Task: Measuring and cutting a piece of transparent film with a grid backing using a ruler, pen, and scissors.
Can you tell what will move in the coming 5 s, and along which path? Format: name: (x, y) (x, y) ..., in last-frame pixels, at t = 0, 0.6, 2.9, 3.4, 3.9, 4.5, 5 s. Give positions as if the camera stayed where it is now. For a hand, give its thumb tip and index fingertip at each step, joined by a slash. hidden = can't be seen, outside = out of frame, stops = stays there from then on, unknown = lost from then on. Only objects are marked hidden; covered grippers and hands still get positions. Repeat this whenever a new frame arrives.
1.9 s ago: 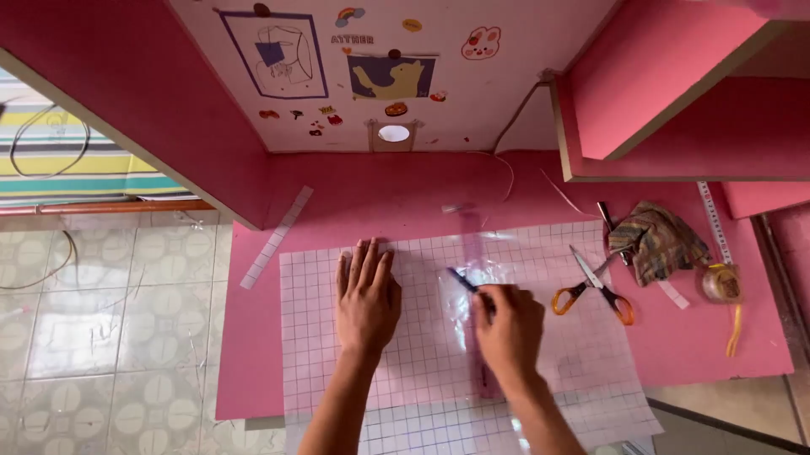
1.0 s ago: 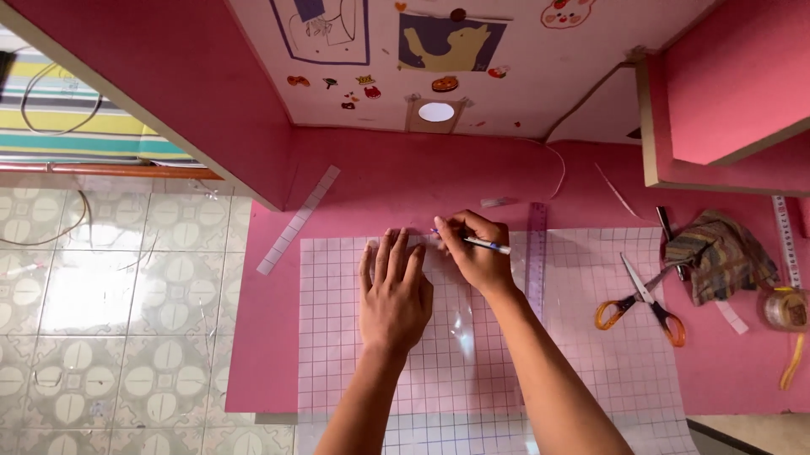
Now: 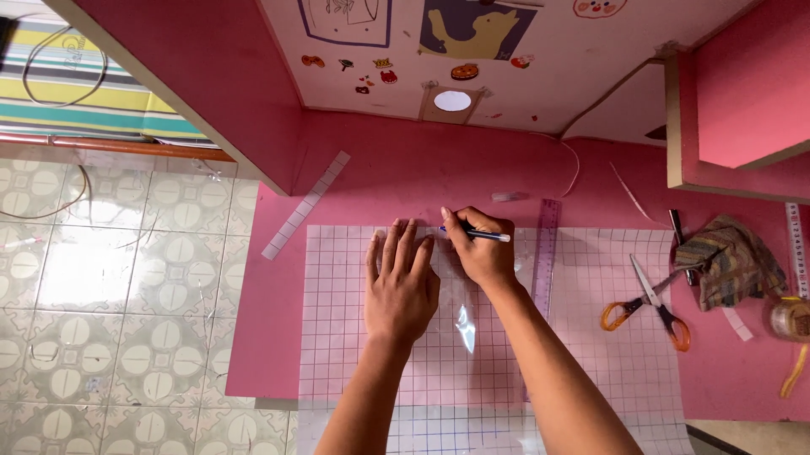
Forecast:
grid-backed film sheet: (481, 348) (481, 348) (481, 348) (481, 348) (489, 351) (481, 368) (483, 390)
blue pen: (475, 234) (486, 233) (485, 255) (503, 300) (494, 329) (735, 409) (728, 390)
right hand: (442, 209)/(446, 233) (452, 206)/(453, 231) (457, 215)/(451, 237) (473, 235)/(469, 249) (457, 256)/(458, 261) (718, 365)/(722, 357) (738, 392)/(733, 351)

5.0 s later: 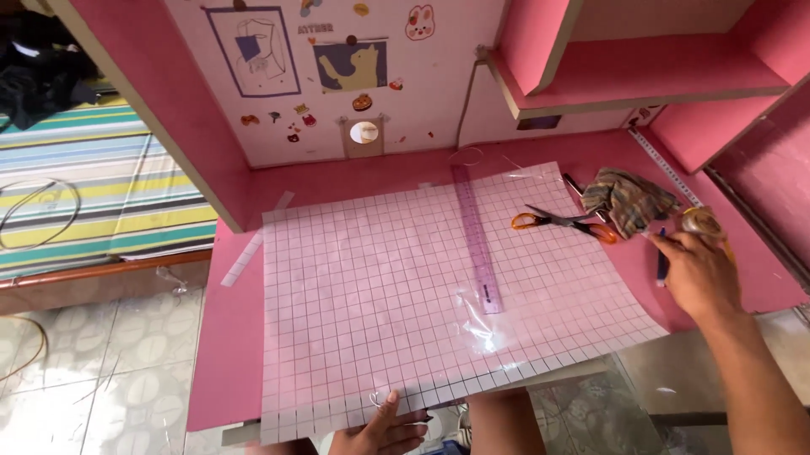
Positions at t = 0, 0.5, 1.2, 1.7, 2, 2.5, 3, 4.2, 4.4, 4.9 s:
grid-backed film sheet: (437, 288) (435, 282) (443, 281) (438, 290) (441, 289) (434, 285) (427, 270) stops
blue pen: (662, 259) (669, 260) (680, 256) (613, 273) (417, 232) (432, 345) (452, 343) (451, 347) (452, 347) (461, 342)
left hand: (397, 390)/(411, 403) (394, 381)/(403, 414) (416, 379)/(401, 316) (410, 378)/(395, 316) (399, 361)/(396, 321) (395, 358)/(394, 321) (408, 345)/(393, 300) (413, 362)/(402, 310) stops
right hand: (677, 266)/(652, 233) (553, 265)/(541, 249) (669, 265)/(684, 253) (628, 272)/(603, 245) (406, 202)/(396, 211) (422, 323)/(407, 322) (418, 329)/(421, 336) (418, 342)/(426, 355) (418, 342)/(426, 355) (426, 335)/(435, 350)

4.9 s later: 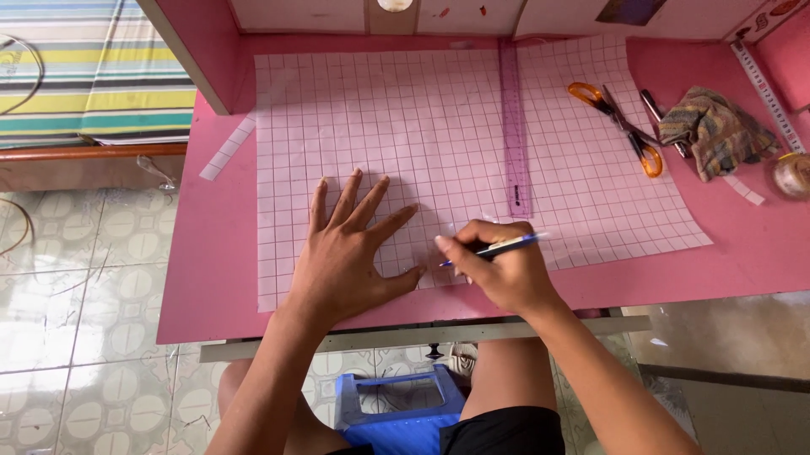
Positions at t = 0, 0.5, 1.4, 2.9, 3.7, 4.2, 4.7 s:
blue pen: (494, 249) (648, 205) hidden (738, 204) stops
orange-handled scissors: (620, 121) (620, 121) (620, 121) (620, 121) (619, 140) (601, 131) (430, 226)
striped cloth rag: (714, 130) (714, 130) (685, 96) (710, 93) (710, 110) stops
left hand: (423, 275)/(415, 211) (406, 247)/(405, 204) (403, 252)/(398, 208) (395, 96)/(389, 89) (376, 108)/(381, 104) (387, 126)/(401, 115) (470, 263)/(456, 264)
right hand: (441, 243)/(451, 262) (626, 183)/(629, 169) (689, 99)/(689, 78) (700, 54)/(716, 40) (652, 186)/(659, 159) (647, 158)/(649, 134) (487, 282)/(480, 242)

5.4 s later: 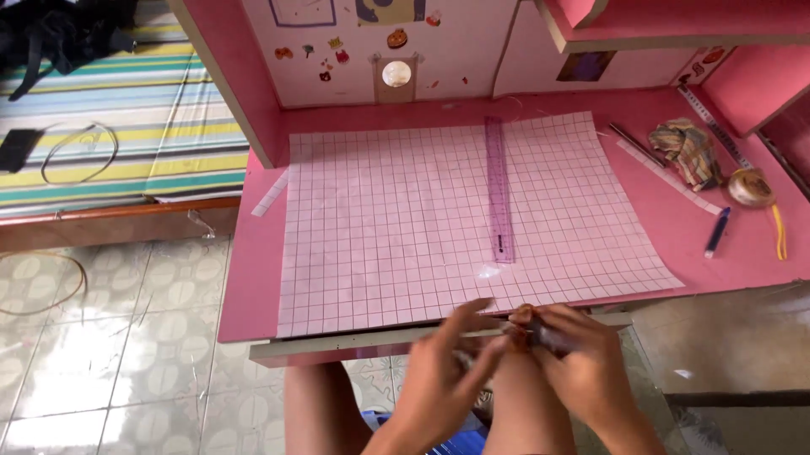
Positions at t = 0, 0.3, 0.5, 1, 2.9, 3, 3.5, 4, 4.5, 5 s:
grid-backed film sheet: (456, 215) (456, 215) (458, 210) (444, 222) (427, 241) (432, 244) (440, 247) (427, 243) (418, 246) (429, 233)
orange-handled scissors: (532, 329) (534, 338) (500, 338) (488, 376) (474, 408) (480, 410) (486, 422) (561, 323) (499, 205) (494, 199)
left hand: (501, 341)/(488, 309) (387, 330)/(403, 348) (393, 314)/(416, 346) (380, 327)/(412, 346) (402, 345)/(425, 359) (407, 344)/(426, 354) (416, 341)/(438, 362) (419, 408)/(431, 426) (266, 251)/(268, 220) (274, 245)/(273, 222)
right hand: (518, 338)/(516, 323) (506, 359)/(507, 373) (490, 370)/(482, 363) (471, 402)/(472, 406) (469, 444)/(472, 434) (463, 381)/(467, 368) (490, 439)/(477, 442) (568, 335)/(535, 348) (461, 236)/(500, 214) (473, 231)/(504, 195)

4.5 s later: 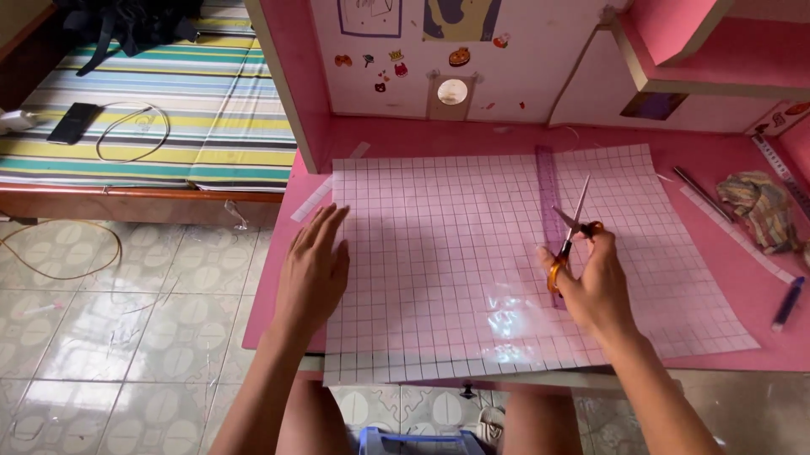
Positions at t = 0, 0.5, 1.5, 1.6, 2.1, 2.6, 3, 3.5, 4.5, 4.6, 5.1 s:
grid-backed film sheet: (510, 257) (513, 246) (534, 258) (552, 260) (560, 254) (557, 239) (556, 232) (544, 235) (544, 229) (545, 229) (550, 224)
orange-handled scissors: (575, 227) (564, 219) (591, 228) (601, 231) (610, 230) (615, 226) (655, 227) (643, 225) (663, 222) (668, 224) (676, 224)
left hand: (342, 244)/(347, 213) (346, 239)/(346, 216) (370, 249)/(358, 220) (376, 251)/(364, 221) (380, 251)/(378, 220) (377, 249)/(376, 219) (374, 245)/(373, 214) (381, 242)/(372, 211) (376, 245)/(369, 212) stops
right hand: (538, 254)/(580, 235) (545, 250)/(581, 217) (564, 257)/(604, 228) (571, 259)/(613, 232) (583, 259)/(619, 231) (590, 252)/(610, 230) (632, 234)/(641, 254) (613, 235)/(623, 235) (638, 230)/(635, 240) (645, 228)/(631, 233) (652, 231)/(635, 232)

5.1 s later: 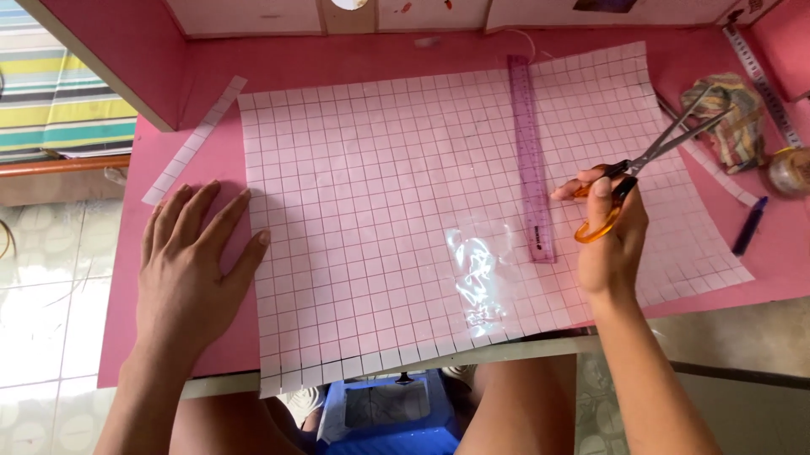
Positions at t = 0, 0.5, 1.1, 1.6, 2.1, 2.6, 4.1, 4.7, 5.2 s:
grid-backed film sheet: (471, 205) (473, 205) (473, 198) (475, 197) (473, 201) (477, 197) (491, 193) stops
orange-handled scissors: (632, 168) (623, 168) (600, 158) stops
left hand: (259, 242)/(242, 196) (252, 240)/(243, 202) (266, 265)/(249, 222) (289, 348)/(283, 298) (286, 352)/(281, 304) (277, 365)/(280, 305) (300, 393)/(310, 375) (254, 389)/(311, 369) (273, 390)/(334, 359)
right hand: (604, 181)/(582, 180) (589, 178)/(575, 183) (575, 171)/(590, 206) (571, 175)/(590, 212) (573, 174)/(590, 212) (576, 170)/(593, 209) stops

